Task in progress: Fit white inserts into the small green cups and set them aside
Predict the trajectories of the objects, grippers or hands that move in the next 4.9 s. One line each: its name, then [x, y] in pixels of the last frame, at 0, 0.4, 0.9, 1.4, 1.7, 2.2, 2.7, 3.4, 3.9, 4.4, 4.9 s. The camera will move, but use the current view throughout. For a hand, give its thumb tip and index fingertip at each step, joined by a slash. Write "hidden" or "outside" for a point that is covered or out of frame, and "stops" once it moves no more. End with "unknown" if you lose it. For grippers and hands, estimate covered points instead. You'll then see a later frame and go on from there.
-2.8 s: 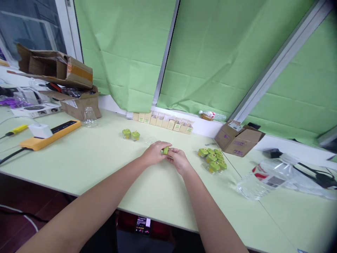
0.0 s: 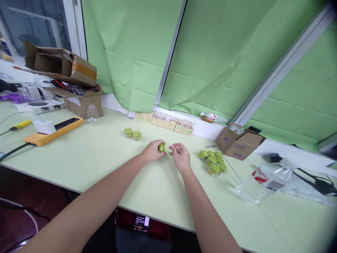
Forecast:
right hand: [172, 146]/[173, 147] [172, 147]/[172, 148] [170, 152]/[167, 151] [170, 151]/[168, 149] [170, 151]/[167, 152] [171, 150]/[170, 150] [171, 152]/[170, 151] [169, 155]/[168, 153] [170, 154]/[170, 154] [169, 154]/[169, 154] [168, 158]/[166, 158]

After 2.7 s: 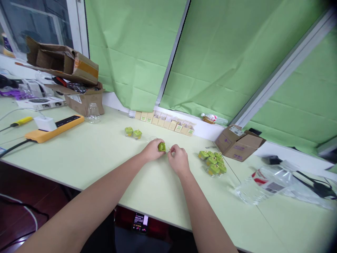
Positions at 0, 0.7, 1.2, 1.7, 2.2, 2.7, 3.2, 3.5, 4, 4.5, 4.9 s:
left hand: [164, 152]/[165, 145] [163, 151]/[164, 143] [163, 152]/[164, 144] [163, 152]/[165, 145] [162, 152]/[164, 144] [164, 153]/[166, 145] [165, 154]/[171, 148] stops
right hand: [171, 152]/[171, 151] [170, 155]/[169, 152] [170, 154]/[170, 154] [169, 154]/[170, 154] [168, 158]/[167, 158] [172, 151]/[170, 150] [169, 151]/[168, 150] [169, 151]/[167, 149] [168, 150]/[166, 148] [169, 152]/[166, 154] [169, 151]/[164, 150]

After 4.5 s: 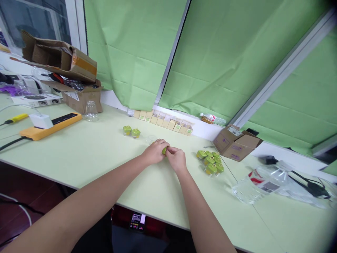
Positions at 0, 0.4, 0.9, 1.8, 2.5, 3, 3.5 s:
small green cup: [164, 150] [164, 149] [164, 150] [164, 150] [167, 148] [168, 148] [172, 146]
left hand: [162, 154]/[170, 149] [162, 152]/[170, 147] [163, 153]/[170, 149] [163, 153]/[170, 149] [167, 153]/[172, 147] [168, 152]/[174, 146] [168, 143]/[170, 142]
right hand: [167, 151]/[164, 154] [167, 150]/[163, 149] [167, 151]/[163, 151] [166, 151]/[163, 149] [167, 149]/[168, 147] [167, 146]/[168, 147] [171, 145]/[172, 144]

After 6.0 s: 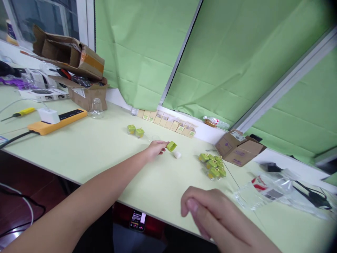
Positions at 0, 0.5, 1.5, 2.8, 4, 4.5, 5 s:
white insert: [177, 155] [177, 155] [179, 152] [174, 150] [173, 148] stops
right hand: [192, 202]/[188, 223] [179, 170]/[179, 179] [177, 153]/[180, 149] [174, 151]/[176, 148] [172, 150]/[175, 147] stops

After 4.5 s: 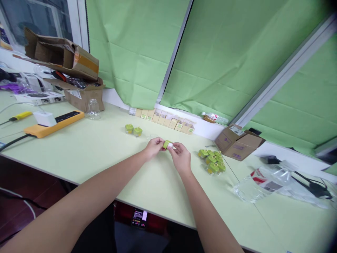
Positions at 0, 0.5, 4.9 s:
right hand: [169, 147]/[172, 145] [170, 145]/[173, 143] [141, 224]/[142, 214]

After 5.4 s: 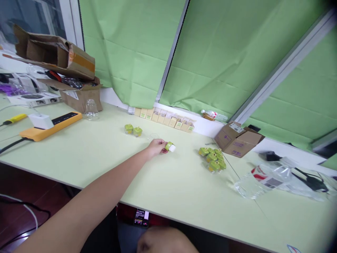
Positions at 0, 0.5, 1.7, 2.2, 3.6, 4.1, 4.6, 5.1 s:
small green cup: [168, 146] [167, 143] [166, 141] [165, 139] [165, 139] [168, 139] [169, 143] [168, 150]
white insert: [172, 148] [170, 144] [170, 141] [169, 140] [167, 140] [169, 141] [170, 145] [169, 154]
left hand: [169, 142]/[168, 145] [169, 139]/[167, 141] [168, 140]/[166, 141] [168, 138]/[166, 139] [168, 136]/[168, 137] [169, 136]/[170, 138] [172, 139]/[171, 142] [174, 154]/[172, 149]
right hand: outside [175, 139]/[175, 142] [175, 143]/[178, 141] [180, 144]/[180, 145] [176, 145]/[178, 144] [175, 144]/[176, 141] [179, 142]/[174, 143] [171, 147]/[171, 149]

